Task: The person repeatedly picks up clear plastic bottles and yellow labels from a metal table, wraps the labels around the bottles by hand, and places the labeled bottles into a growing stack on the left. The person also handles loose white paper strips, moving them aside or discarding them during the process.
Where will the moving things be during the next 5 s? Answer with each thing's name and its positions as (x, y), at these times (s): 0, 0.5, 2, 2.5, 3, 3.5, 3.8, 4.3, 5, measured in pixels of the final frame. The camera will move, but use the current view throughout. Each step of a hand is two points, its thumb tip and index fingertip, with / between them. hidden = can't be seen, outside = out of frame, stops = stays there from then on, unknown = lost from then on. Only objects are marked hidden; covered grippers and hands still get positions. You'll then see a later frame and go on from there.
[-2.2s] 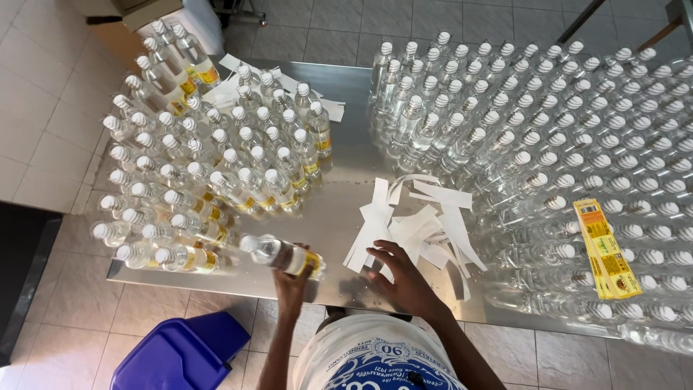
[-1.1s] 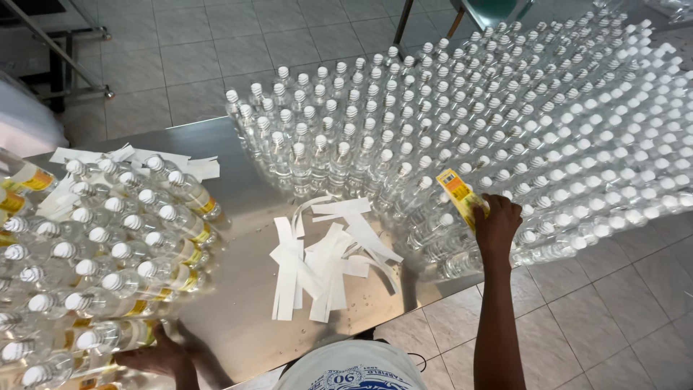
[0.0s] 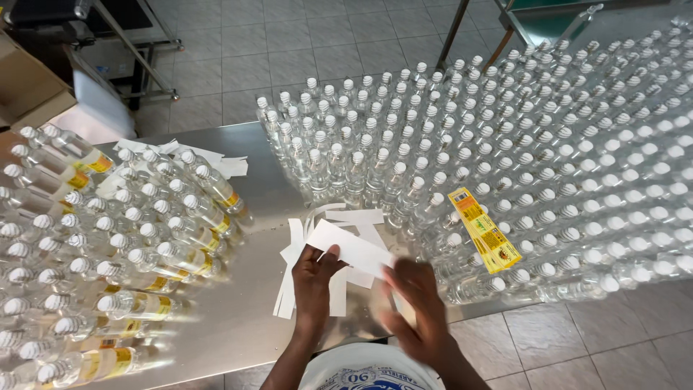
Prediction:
yellow bottle label: (352, 249) (366, 278) (341, 268) (325, 270) (335, 271) (338, 275) (334, 285) (338, 311) (332, 298)
white backing paper strip: hidden hidden hidden hidden hidden hidden (326, 284) (343, 281) (356, 291)
left hand: (336, 253)/(329, 272) (334, 254)/(336, 240) (344, 279)/(347, 281) (308, 264)/(312, 264) (314, 272)/(314, 263) (345, 290)/(346, 268) (318, 270)/(331, 268) (297, 289)/(318, 253) (319, 272)/(339, 273)
right hand: (389, 313)/(386, 274) (453, 385)/outside (353, 279)/(348, 272) (373, 312)/(368, 314) (359, 275)/(359, 272) (347, 287)/(344, 280) (350, 290)/(348, 281) (364, 286)/(364, 279) (438, 315)/(442, 312)

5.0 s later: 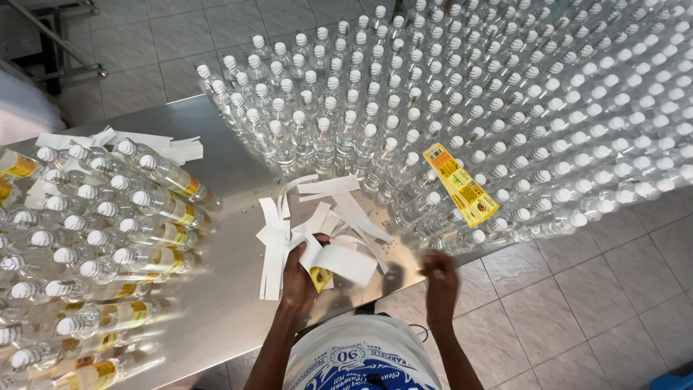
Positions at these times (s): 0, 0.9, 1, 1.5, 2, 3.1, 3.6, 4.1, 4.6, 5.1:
clear plastic bottle with white cap: (452, 244) (330, 254) (319, 255) (305, 249) (295, 249) stops
yellow bottle label: (322, 275) (275, 260) (269, 248) (271, 260) (305, 244) (310, 251) (309, 258) (309, 260) (310, 259) (301, 257)
white backing paper strip: (344, 262) (274, 241) (279, 235) (266, 228) (272, 254) (298, 311) (308, 308) (312, 309) (313, 307) (305, 305)
left hand: (304, 249)/(325, 246) (260, 260)/(279, 255) (259, 265)/(278, 257) (262, 275)/(279, 268) (261, 262)/(294, 267) (298, 282)/(290, 293) (301, 274)/(303, 285) stops
right hand: (428, 270)/(431, 267) (320, 251)/(340, 240) (301, 251)/(327, 236) (286, 245)/(315, 227) (304, 255)/(303, 254) (311, 261)/(316, 263) (313, 264)/(320, 268) (311, 262)/(321, 264) (311, 262)/(320, 262) (306, 257)/(310, 259)

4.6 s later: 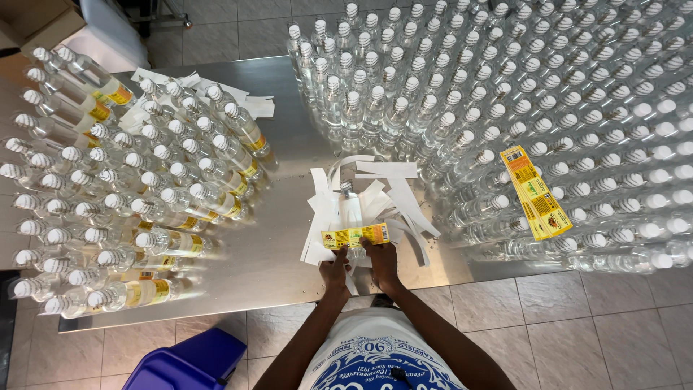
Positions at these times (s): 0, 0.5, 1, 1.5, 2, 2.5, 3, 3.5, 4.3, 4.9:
clear plastic bottle with white cap: (351, 219) (349, 219) (353, 206) (365, 194) (341, 220) (306, 229) (338, 244) (298, 258) (206, 226) (206, 226)
yellow bottle label: (355, 236) (348, 232) (351, 234) (367, 221) (367, 235) (345, 229) (359, 252) (307, 262) (222, 230) (222, 230)
white backing paper strip: (350, 282) (344, 277) (340, 279) (347, 252) (353, 266) (347, 268) (335, 268) (288, 276) (311, 226) (323, 213)
left hand: (347, 247)/(346, 257) (347, 245)/(345, 256) (347, 242)/(339, 246) (358, 251)/(349, 222) (366, 258)/(359, 231) (354, 254)/(343, 233) (362, 272)/(351, 237) (308, 280)/(285, 254) (335, 239)/(303, 221) (352, 230)/(323, 209)
right hand: (358, 238)/(366, 241) (355, 232)/(357, 236) (359, 233)/(358, 225) (372, 233)/(375, 208) (368, 259)/(374, 213) (359, 268)/(362, 241) (354, 283)/(355, 235) (294, 283)/(296, 245) (373, 239)/(375, 223) (508, 235)/(509, 222)

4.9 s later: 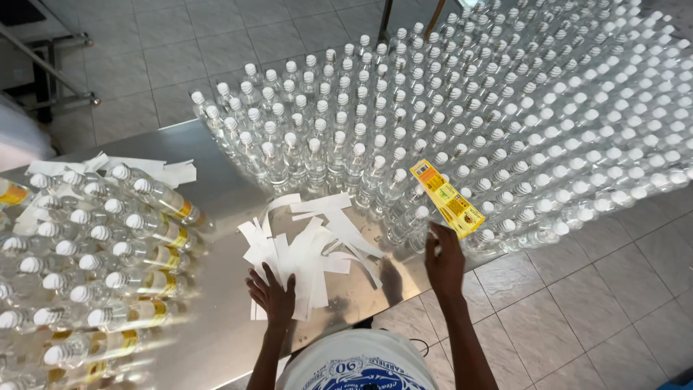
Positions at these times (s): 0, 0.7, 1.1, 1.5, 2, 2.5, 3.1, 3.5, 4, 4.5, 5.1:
clear plastic bottle with white cap: hidden hidden (349, 193) (336, 190) (328, 191) (294, 271) (272, 274) (290, 263) (268, 271) stops
yellow bottle label: (447, 198) (447, 198) (447, 198) (447, 198) (447, 198) (447, 198) (447, 198) (435, 194) (432, 188) (311, 261) (328, 292)
white backing paper strip: (263, 265) (272, 283) (272, 283) (272, 283) (272, 283) hidden hidden hidden hidden hidden hidden
left hand: (295, 275)/(262, 262) (280, 308)/(252, 295) (275, 318)/(252, 305) (277, 319)/(257, 306) (273, 327)/(258, 316) (298, 296)/(277, 278) (323, 296)/(288, 276) (311, 296)/(284, 277) (299, 290)/(299, 299) (297, 268)/(294, 265) (311, 277)/(303, 256)
right hand: (432, 242)/(431, 229) (367, 175)/(379, 154) (362, 186)/(360, 181) (345, 183)/(340, 167) (343, 177)/(341, 168) (324, 249)/(308, 257) (312, 259)/(288, 258) (449, 202)/(456, 189) (436, 211)/(436, 208) (326, 286)/(322, 274) (336, 271)/(332, 269)

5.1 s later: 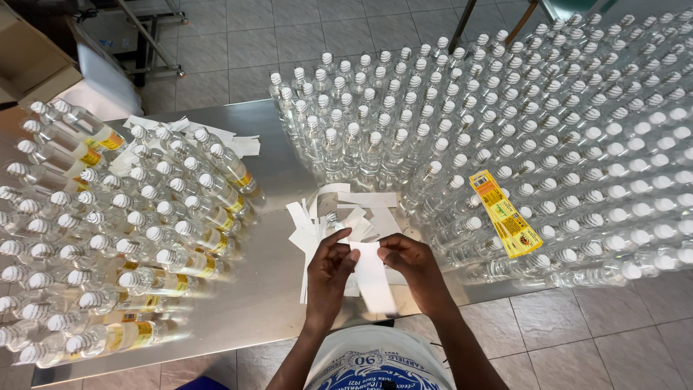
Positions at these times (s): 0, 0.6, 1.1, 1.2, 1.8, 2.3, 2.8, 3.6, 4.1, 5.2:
yellow bottle label: (372, 276) (378, 281) (372, 255) (369, 258) (373, 279) (372, 278) (360, 241) (365, 259) (364, 285) (430, 237)
left hand: (357, 259)/(352, 238) (365, 263)/(366, 258) (368, 259)/(370, 258) (369, 260)/(370, 258) (368, 264)/(370, 268) (371, 266)/(374, 266) (342, 254)/(345, 253) (334, 262)/(338, 249) (362, 267)/(369, 259) (382, 234)/(383, 227)
right hand: (382, 259)/(378, 257) (392, 253)/(390, 254) (383, 262)/(379, 248) (374, 268)/(373, 252) (376, 271)/(370, 260) (382, 262)/(378, 262) (399, 259)/(396, 263) (387, 257)/(383, 256) (372, 271)/(365, 267) (438, 270)/(429, 264)

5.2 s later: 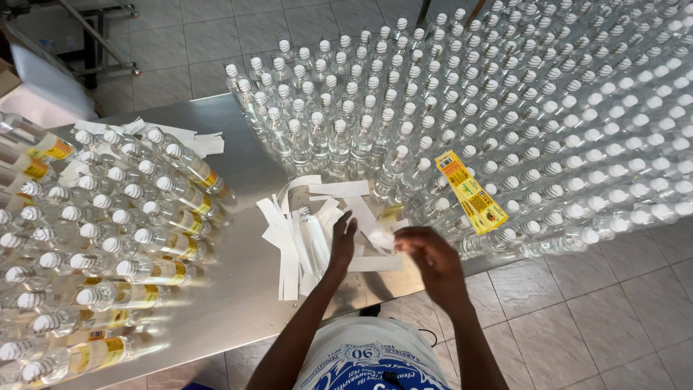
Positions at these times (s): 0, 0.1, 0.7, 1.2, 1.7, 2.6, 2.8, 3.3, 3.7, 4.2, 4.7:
clear plastic bottle with white cap: (315, 244) (315, 244) (315, 244) (315, 244) (315, 244) (315, 244) (298, 239) (286, 242) (271, 236) (224, 256) (173, 276)
yellow bottle label: (388, 222) (356, 236) (308, 261) (322, 258) (320, 259) (317, 259) (314, 259) (304, 256) (311, 260) (309, 267) (294, 273)
white backing paper strip: (368, 222) (394, 248) stops
left hand: (356, 222)/(357, 216) (339, 234)/(350, 234) (298, 271)/(295, 265) (312, 267)/(303, 262) (308, 265)/(299, 261) (307, 263)/(301, 264) (306, 262)/(299, 264) (301, 260)/(295, 262) (301, 269)/(280, 256) (314, 287)/(291, 256) (304, 289)/(273, 259)
right hand: (410, 253)/(401, 248) (391, 272)/(379, 268) (363, 257)/(352, 240) (333, 262)/(338, 262) (331, 261)/(336, 261) (328, 264)/(333, 262) (324, 260)/(329, 256) (313, 259)/(314, 257) (318, 269)/(316, 252) (312, 289)/(318, 244) (312, 290)/(310, 273)

